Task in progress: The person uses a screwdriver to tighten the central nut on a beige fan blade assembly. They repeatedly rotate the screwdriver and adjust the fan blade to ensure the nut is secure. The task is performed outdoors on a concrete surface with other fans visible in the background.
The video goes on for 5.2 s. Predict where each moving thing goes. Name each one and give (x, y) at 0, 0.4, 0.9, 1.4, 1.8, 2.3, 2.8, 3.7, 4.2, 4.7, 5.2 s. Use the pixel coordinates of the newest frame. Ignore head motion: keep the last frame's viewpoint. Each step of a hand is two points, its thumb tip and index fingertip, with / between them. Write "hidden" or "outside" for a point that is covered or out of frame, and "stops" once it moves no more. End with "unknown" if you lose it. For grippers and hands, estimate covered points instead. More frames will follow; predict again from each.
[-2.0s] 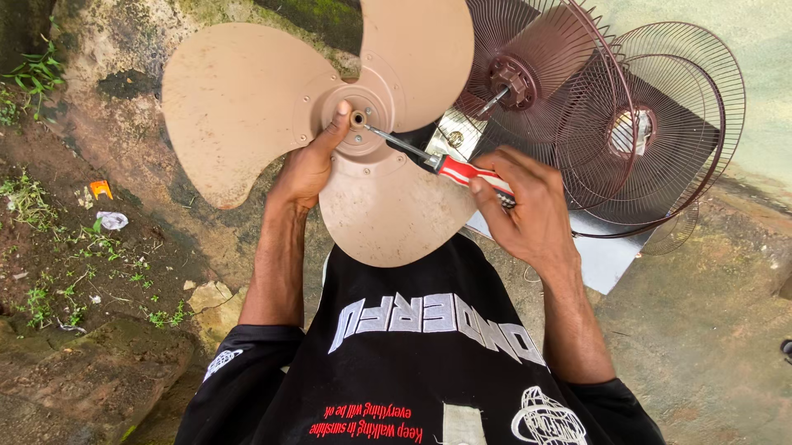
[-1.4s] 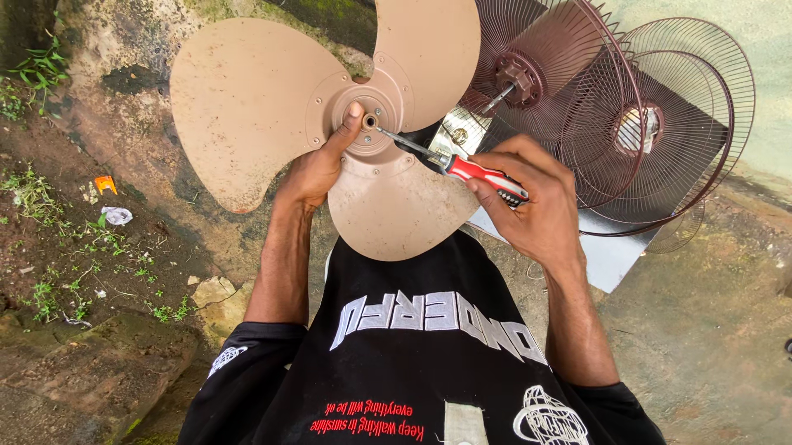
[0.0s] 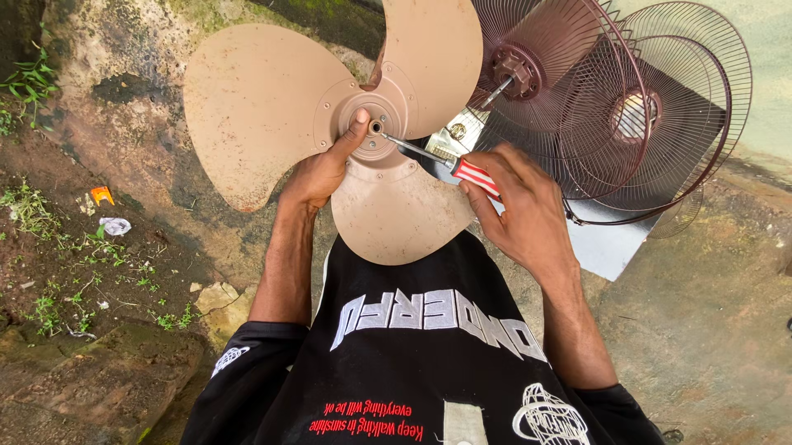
beige three-blade fan propeller: (375, 126) (381, 129) (385, 131) (388, 131) (377, 132) (404, 165) (440, 215) (448, 168) (446, 167) (433, 153) (431, 118)
red and white handled screwdriver: (455, 167) (460, 172) (475, 188) (427, 148) (501, 174) (588, 222) (496, 209) (548, 117) (543, 117) (520, 131) (485, 160)
left hand: (364, 115)/(369, 106) (369, 118)/(375, 115) (374, 120)/(381, 114) (382, 122)/(385, 117) (358, 120)/(379, 114) (376, 171)/(398, 167) (424, 206)/(430, 191) (430, 141)/(442, 138) (427, 152)/(440, 149) (428, 123)/(441, 128) (433, 85)/(453, 109)
right hand: (464, 184)/(469, 160) (462, 186)/(466, 159) (454, 173)/(464, 160) (410, 151)/(420, 138) (476, 157)/(470, 163) (540, 198)/(541, 184) (483, 220)/(488, 206) (534, 100)/(522, 105) (522, 107)/(520, 118) (498, 129)/(501, 138) (475, 183)/(486, 151)

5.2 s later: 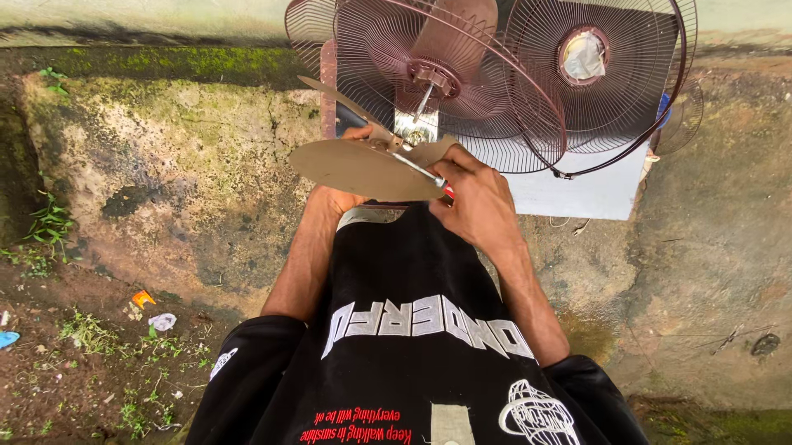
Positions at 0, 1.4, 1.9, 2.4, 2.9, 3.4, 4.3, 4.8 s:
beige three-blade fan propeller: (377, 155) (389, 119) (383, 112) (390, 106) (390, 105) (385, 102) (379, 98) (383, 95)
red and white handled screwdriver: (436, 180) (451, 128) (436, 114) (434, 106) (434, 110) (487, 137) outside outside
maroon fan motor with rear wire guard: (437, 72) (437, 72) (437, 72) (437, 72) (437, 72) (437, 72) (441, 41) (444, 39)
left hand: (366, 124)/(395, 137) (385, 139)/(388, 139) (385, 135)/(385, 135) (393, 128)/(394, 128) (393, 130)/(396, 134) (386, 128)/(393, 137) (380, 118)/(388, 126) (384, 115)/(389, 126)
right hand: (436, 206)/(434, 172) (443, 138)/(436, 130) (424, 112)/(422, 93) (426, 104)/(419, 85) (428, 109)/(419, 91) (474, 141)/(474, 137) (429, 4)/outside (424, 7)/outside

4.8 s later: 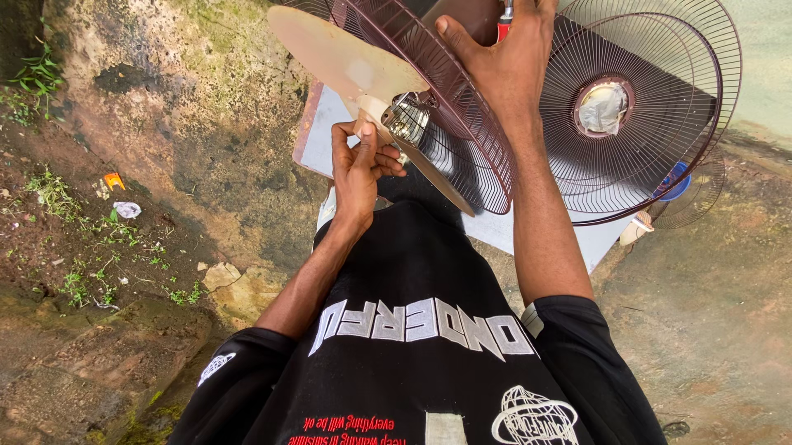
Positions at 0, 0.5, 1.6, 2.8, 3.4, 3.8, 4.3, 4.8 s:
beige three-blade fan propeller: (371, 104) (380, 100) (380, 105) (382, 101) (382, 105) (402, 112) (423, 119) (434, 128)
red and white handled screwdriver: (505, 20) (504, 26) (505, 35) (507, 37) (512, 39) (613, 81) (539, 251) (544, 243)
maroon fan motor with rear wire guard: (450, 69) (444, 71) (432, 80) (432, 78) (436, 82) (486, 85) stops
left hand: (365, 126)/(369, 135) (375, 121)/(375, 129) (372, 126)/(373, 129) (368, 123)/(375, 133) (370, 130)/(379, 137) (392, 137)/(400, 146) (414, 143)/(416, 149) (427, 151)/(419, 148)
right hand: (439, 31)/outside (441, 35)/outside (442, 41)/outside (445, 43)/outside (451, 47)/outside (571, 65)/(588, 44) (523, 214)/(529, 203) (528, 214)/(538, 194)

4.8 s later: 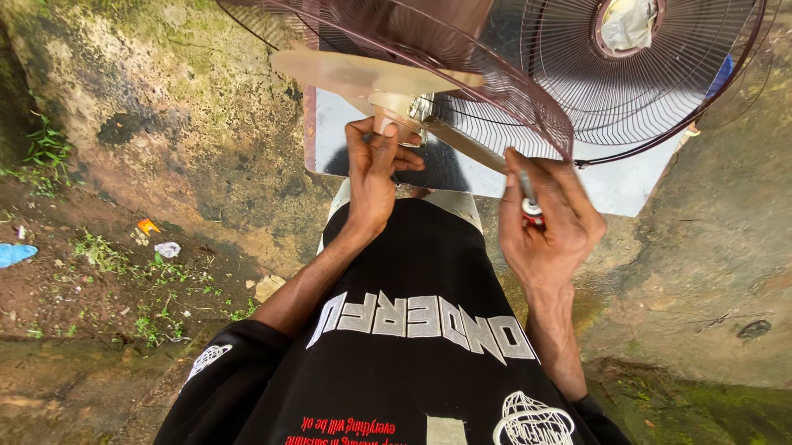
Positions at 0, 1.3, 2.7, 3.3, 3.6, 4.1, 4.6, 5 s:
beige three-blade fan propeller: (392, 101) (400, 92) (395, 82) (395, 101) (371, 102) (370, 99) (380, 100) (390, 107)
red and white handled screwdriver: (530, 204) (502, 178) (547, 194) (500, 136) (481, 103) (486, 105) (494, 155) (585, 230)
left hand: (388, 129)/(385, 127) (393, 124)/(391, 122) (389, 113)/(391, 120) (383, 131)/(385, 140) (365, 133)/(367, 137) (362, 131)/(365, 133) (368, 130)/(366, 133) (376, 138)/(370, 137)
right hand: (507, 176)/(513, 151) (490, 169)/(495, 154) (528, 163)/(531, 153) (481, 130)/(481, 125) (446, 90)/(445, 102) (457, 84)/(448, 95) (472, 156)/(465, 146) (546, 183)/(551, 181)

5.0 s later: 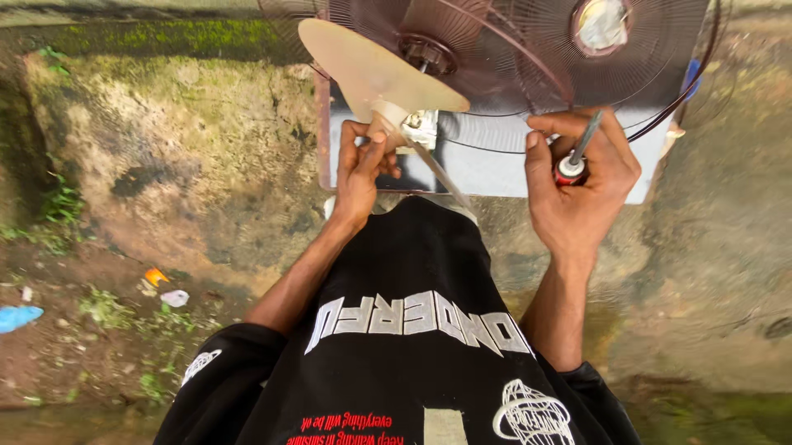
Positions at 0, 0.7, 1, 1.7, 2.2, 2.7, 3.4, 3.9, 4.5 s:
beige three-blade fan propeller: (389, 108) (392, 81) (403, 81) (408, 75) (407, 68) (411, 66) stops
red and white handled screwdriver: (574, 161) (611, 115) (617, 110) (614, 118) (612, 122) (593, 133) (587, 136) (561, 151) (507, 125)
left hand: (379, 135)/(374, 137) (390, 113)/(386, 115) (401, 109)/(396, 111) (404, 104)/(402, 111) (401, 97)/(397, 102) (405, 94)/(400, 100) stops
right hand: (532, 128)/(535, 123) (559, 97)/(563, 85) (564, 94)/(572, 81) (567, 107)/(572, 94) (566, 109)/(569, 96) (558, 122)/(558, 104) (551, 129)/(551, 110) (532, 135)/(533, 118) (502, 126)/(499, 102)

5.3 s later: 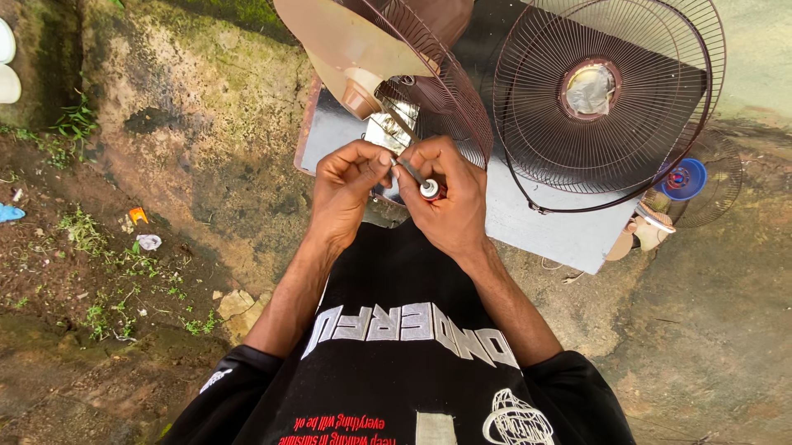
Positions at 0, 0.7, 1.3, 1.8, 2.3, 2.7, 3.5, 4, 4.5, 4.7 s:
red and white handled screwdriver: (424, 184) (417, 191) (419, 188) (411, 194) (422, 192) (427, 191) (420, 161) (394, 124) (387, 114) (384, 114)
left hand: (388, 159)/(390, 159) (356, 131)/(370, 126) (374, 140)/(381, 134) (370, 133)/(374, 130) (369, 132)/(382, 124) (350, 119)/(362, 124) (353, 110)/(333, 97) (350, 108)/(345, 98) stops
right hand: (399, 169)/(412, 161) (410, 206)/(408, 160) (414, 207)/(413, 151) (411, 208)/(413, 192) (417, 218)/(420, 172) (425, 215)/(427, 172) (425, 187)/(431, 152) (425, 172)/(417, 136) (418, 158)/(410, 120) (414, 155)/(406, 118)

